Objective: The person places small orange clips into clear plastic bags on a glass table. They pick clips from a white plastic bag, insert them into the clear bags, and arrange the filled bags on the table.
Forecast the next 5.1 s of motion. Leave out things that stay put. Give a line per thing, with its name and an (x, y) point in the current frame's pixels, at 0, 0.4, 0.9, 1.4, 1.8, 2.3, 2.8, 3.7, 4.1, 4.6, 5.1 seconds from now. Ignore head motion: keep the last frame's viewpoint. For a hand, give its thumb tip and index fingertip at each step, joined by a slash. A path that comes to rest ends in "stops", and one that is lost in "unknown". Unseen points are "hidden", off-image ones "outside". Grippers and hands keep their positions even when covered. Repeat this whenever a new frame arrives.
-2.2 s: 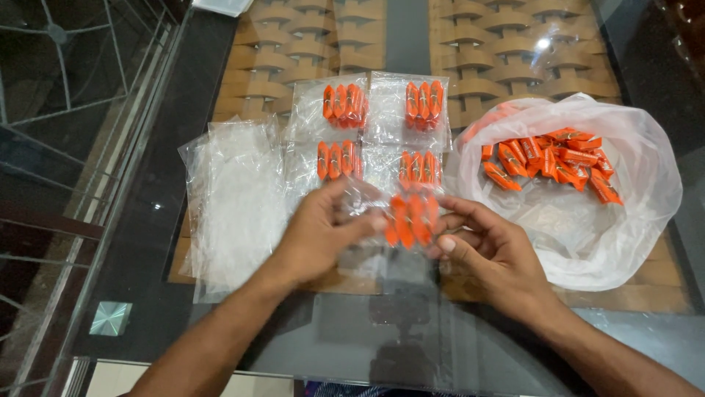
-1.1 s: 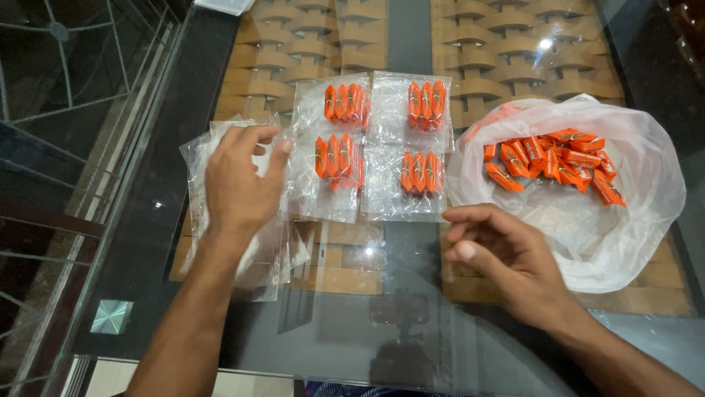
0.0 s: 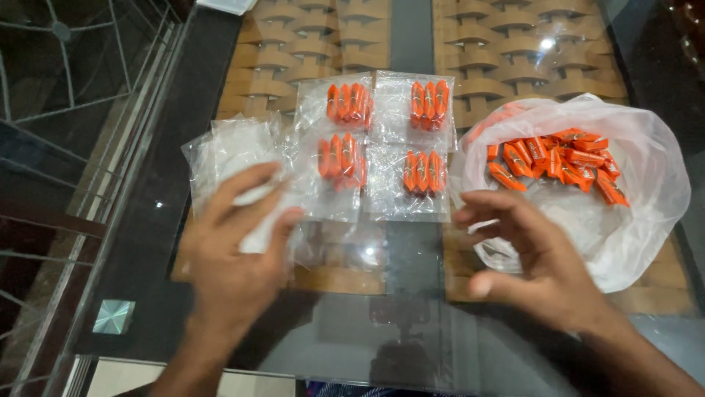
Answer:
clear plastic bag: (270, 210) (444, 250) (442, 212) (442, 205) (431, 200) (427, 194) (431, 193) (433, 194) (433, 193) (432, 193) (436, 214)
orange wrapped clip: (507, 178) (507, 178) (507, 178) (507, 178) (507, 178) (544, 188) (511, 191) (492, 208) (476, 208) (499, 190) (443, 222)
left hand: (299, 210)/(288, 182) (445, 282)/(431, 214) (393, 224)/(389, 178) (384, 205)/(386, 208) (377, 198)/(384, 204) (376, 192)/(370, 212) (379, 198)/(382, 198) (371, 188)/(374, 187) (357, 181)/(373, 169) (338, 210)/(399, 166) (427, 237)/(431, 201)
right hand: (472, 289)/(468, 200) (455, 265)/(450, 211) (514, 222)/(523, 170) (552, 170)/(533, 166) (508, 202)/(528, 196) (536, 199)/(552, 177) (523, 205)/(527, 183) (516, 212)/(513, 202) (500, 231)/(505, 205) (526, 210)/(530, 189) (471, 239)/(470, 223)

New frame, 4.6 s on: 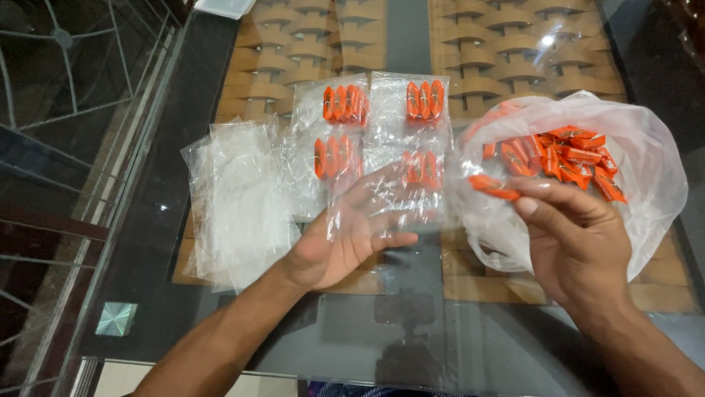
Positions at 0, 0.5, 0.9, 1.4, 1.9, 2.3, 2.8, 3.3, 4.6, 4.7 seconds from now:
clear plastic bag: (424, 193) (430, 214) (432, 218) (435, 214) (435, 215) (434, 222) (432, 210) (434, 228) stops
orange wrapped clip: (495, 189) (440, 221) (400, 225) (410, 215) (417, 227) (399, 226) (403, 219) (399, 221) (398, 233) (396, 228)
left hand: (334, 211)/(396, 166) (424, 237)/(428, 200) (431, 243)/(435, 213) (411, 230)/(413, 196) (402, 231)/(410, 196) (420, 241)/(421, 208) (387, 214)/(402, 214) (413, 236)/(418, 220) (413, 249)/(411, 220) (410, 245)/(404, 221)
right hand: (524, 208)/(526, 187) (469, 238)/(468, 222) (435, 277)/(426, 232) (447, 272)/(435, 226) (451, 264)/(439, 229) (445, 274)/(430, 231) (460, 244)/(438, 227) (450, 260)/(428, 228) (443, 251)/(426, 233) (440, 263)/(434, 223)

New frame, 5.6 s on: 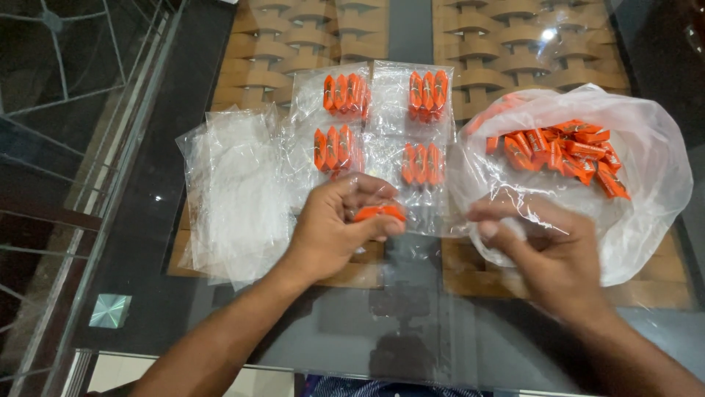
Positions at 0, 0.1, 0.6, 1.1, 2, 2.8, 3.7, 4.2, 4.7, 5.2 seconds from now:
clear plastic bag: (449, 210) (452, 193) (452, 167) (452, 175) (453, 154) (455, 160) (452, 159) (452, 185) (446, 181) (451, 175)
orange wrapped clip: (380, 213) (379, 206) (381, 201) (378, 202) (371, 191) (367, 185) (370, 187) (368, 189) (359, 181) (361, 186)
orange wrapped clip: (613, 181) (613, 181) (615, 186) (609, 183) (579, 163) (575, 163) (519, 185) (508, 206) (491, 205) (509, 191)
left hand: (401, 227)/(392, 197) (391, 212)/(388, 190) (387, 205)/(385, 184) (384, 201)/(382, 176) (380, 205)/(370, 164) (376, 194)/(374, 166) (367, 179)/(372, 176) (380, 200)/(382, 179) (367, 182)/(372, 173) (369, 186)/(374, 175)
right hand: (482, 227)/(476, 214) (504, 214)/(506, 198) (592, 191)/(605, 183) (607, 183)/(615, 176) (596, 171)/(584, 150) (592, 169)/(578, 148) (542, 187)/(542, 162) (526, 195)/(532, 179) (507, 208)/(492, 188) (514, 211)/(518, 190)

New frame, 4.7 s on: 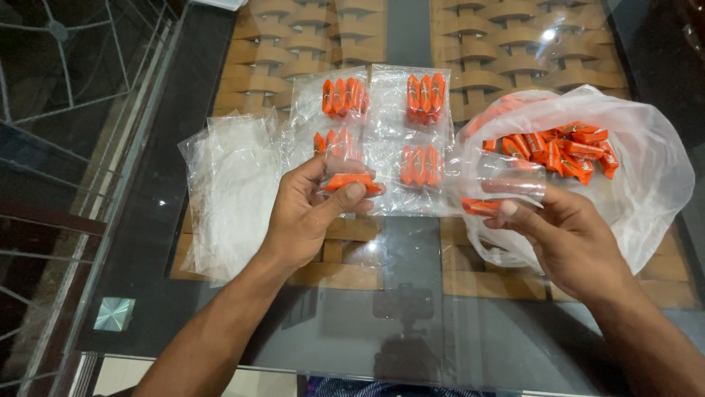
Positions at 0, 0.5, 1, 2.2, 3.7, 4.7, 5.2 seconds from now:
clear plastic bag: (441, 182) (445, 177) (450, 161) (489, 202) (493, 212) (493, 210) (488, 202)
orange wrapped clip: (354, 183) (356, 188) (357, 184) (428, 233) (424, 230) (429, 234) (422, 234)
orange wrapped clip: (486, 206) (502, 192) (568, 170) (512, 207) stops
left hand: (362, 184)/(367, 176) (364, 188)/(369, 178) (364, 189)/(363, 171) (430, 250)/(425, 219) (422, 240)/(423, 223) (415, 225)/(411, 206) (424, 242)/(422, 223)
right hand: (502, 209)/(487, 189) (508, 211)/(512, 190) (578, 187)/(572, 166) (449, 233)/(453, 232) (433, 253)/(440, 221) (437, 243)/(445, 212) (449, 236)/(440, 212)

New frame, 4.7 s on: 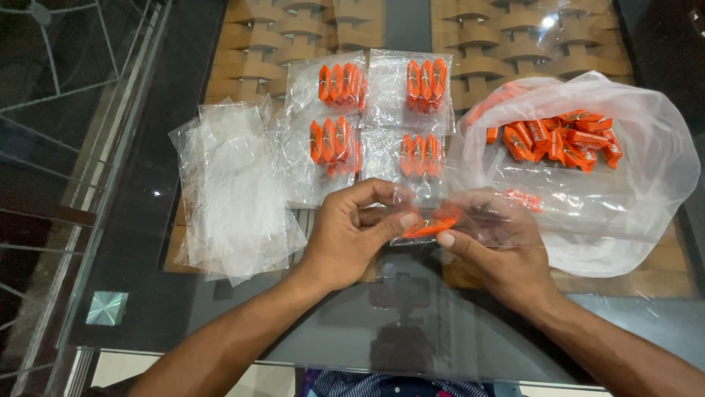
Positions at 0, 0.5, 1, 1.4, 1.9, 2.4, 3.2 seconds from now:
clear plastic bag: (496, 203) (491, 195) (484, 180) (466, 246) (472, 279) (465, 237) (453, 200)
orange wrapped clip: (430, 227) (423, 227) (404, 198) (404, 228) (409, 236) (409, 239) (382, 196)
left hand: (416, 218)/(412, 199) (425, 235)/(423, 216) (387, 195)/(392, 188) (402, 227)/(396, 199) (412, 235)/(410, 207) (414, 240)/(412, 221) (379, 193)/(378, 180)
right hand: (438, 236)/(446, 204) (451, 229)/(441, 205) (524, 201)/(522, 221) (632, 145)/(606, 113) (461, 172)/(465, 187) (442, 179)/(442, 179) (542, 194)/(529, 180)

